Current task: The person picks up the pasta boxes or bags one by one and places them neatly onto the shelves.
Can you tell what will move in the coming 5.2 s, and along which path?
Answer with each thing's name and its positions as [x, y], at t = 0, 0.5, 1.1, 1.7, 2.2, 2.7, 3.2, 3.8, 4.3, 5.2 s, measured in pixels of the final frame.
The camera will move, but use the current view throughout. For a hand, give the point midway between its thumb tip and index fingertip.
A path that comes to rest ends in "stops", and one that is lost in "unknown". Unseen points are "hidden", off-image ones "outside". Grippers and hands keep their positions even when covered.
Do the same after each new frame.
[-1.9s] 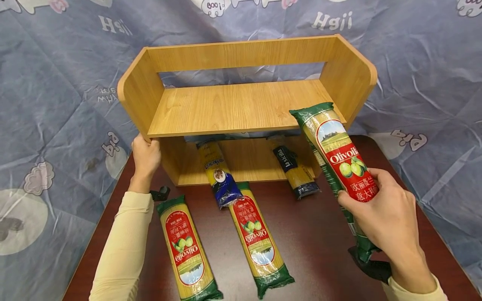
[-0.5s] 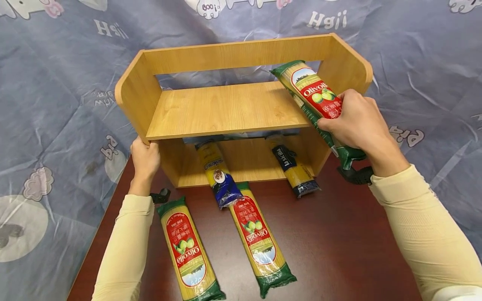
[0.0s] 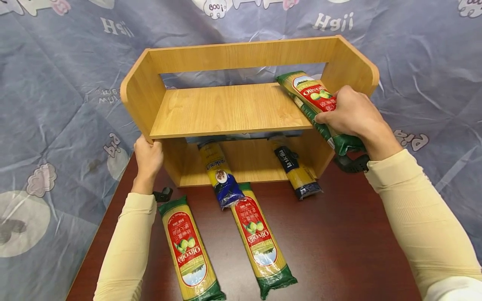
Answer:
right hand: [329, 117] [328, 109] [324, 111] [327, 111] [350, 91] [354, 114] [348, 150] [300, 195] [285, 216] [267, 239]

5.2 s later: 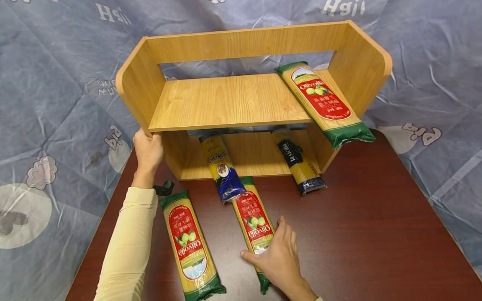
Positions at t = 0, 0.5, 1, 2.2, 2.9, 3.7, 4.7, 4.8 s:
green Olivoila spaghetti bag: [258, 229] [258, 229] [258, 230] [263, 228] [274, 234] [284, 241] [290, 220] [290, 217]
right hand: [268, 235] [266, 240] [269, 242] [273, 244] [284, 251] [294, 257] [301, 241] [301, 239]

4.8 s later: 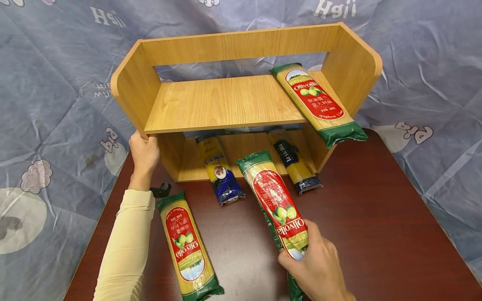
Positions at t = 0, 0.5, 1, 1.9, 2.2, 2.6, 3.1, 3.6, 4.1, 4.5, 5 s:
green Olivoila spaghetti bag: [285, 216] [290, 197] [299, 179] [284, 136] [276, 119] [267, 104] [261, 95] [258, 97] [257, 98] [254, 100] [253, 103]
right hand: [297, 237] [302, 218] [308, 200] [294, 157] [287, 138] [278, 123] [273, 111] [268, 110] [267, 112] stops

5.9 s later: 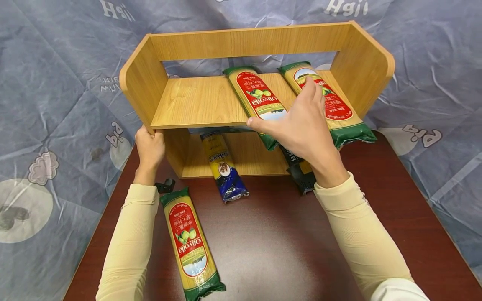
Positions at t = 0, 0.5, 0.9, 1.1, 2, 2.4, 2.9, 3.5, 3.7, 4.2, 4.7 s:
right hand: [286, 95] [287, 118] [262, 163] [257, 174] [225, 212] [215, 222] [205, 236] [201, 250] [200, 252] [196, 256] [197, 260]

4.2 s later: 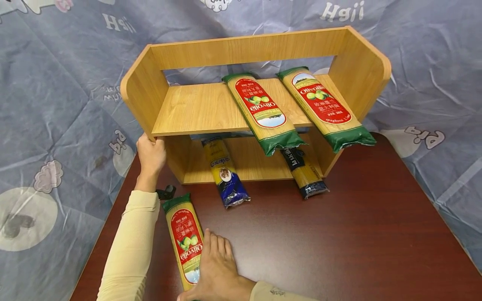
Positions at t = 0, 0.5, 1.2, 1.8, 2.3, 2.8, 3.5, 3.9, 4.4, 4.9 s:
green Olivoila spaghetti bag: [191, 247] [192, 247] [195, 245] [197, 243] [198, 241] [199, 240] [204, 238] [209, 233] [218, 221] [225, 213]
right hand: [197, 262] [199, 266] [204, 260] [210, 258] [214, 258] [214, 257] [219, 254] [225, 249] [234, 240] [241, 233]

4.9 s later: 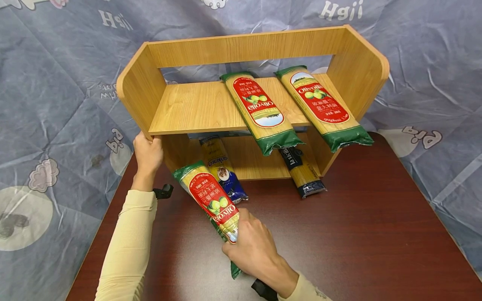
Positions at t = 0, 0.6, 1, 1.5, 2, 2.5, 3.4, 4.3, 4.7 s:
green Olivoila spaghetti bag: [222, 212] [223, 208] [227, 197] [231, 169] [228, 141] [216, 123] [202, 111] stops
right hand: [238, 233] [243, 229] [246, 221] [250, 196] [247, 166] [233, 149] [214, 130] [211, 125] [211, 123]

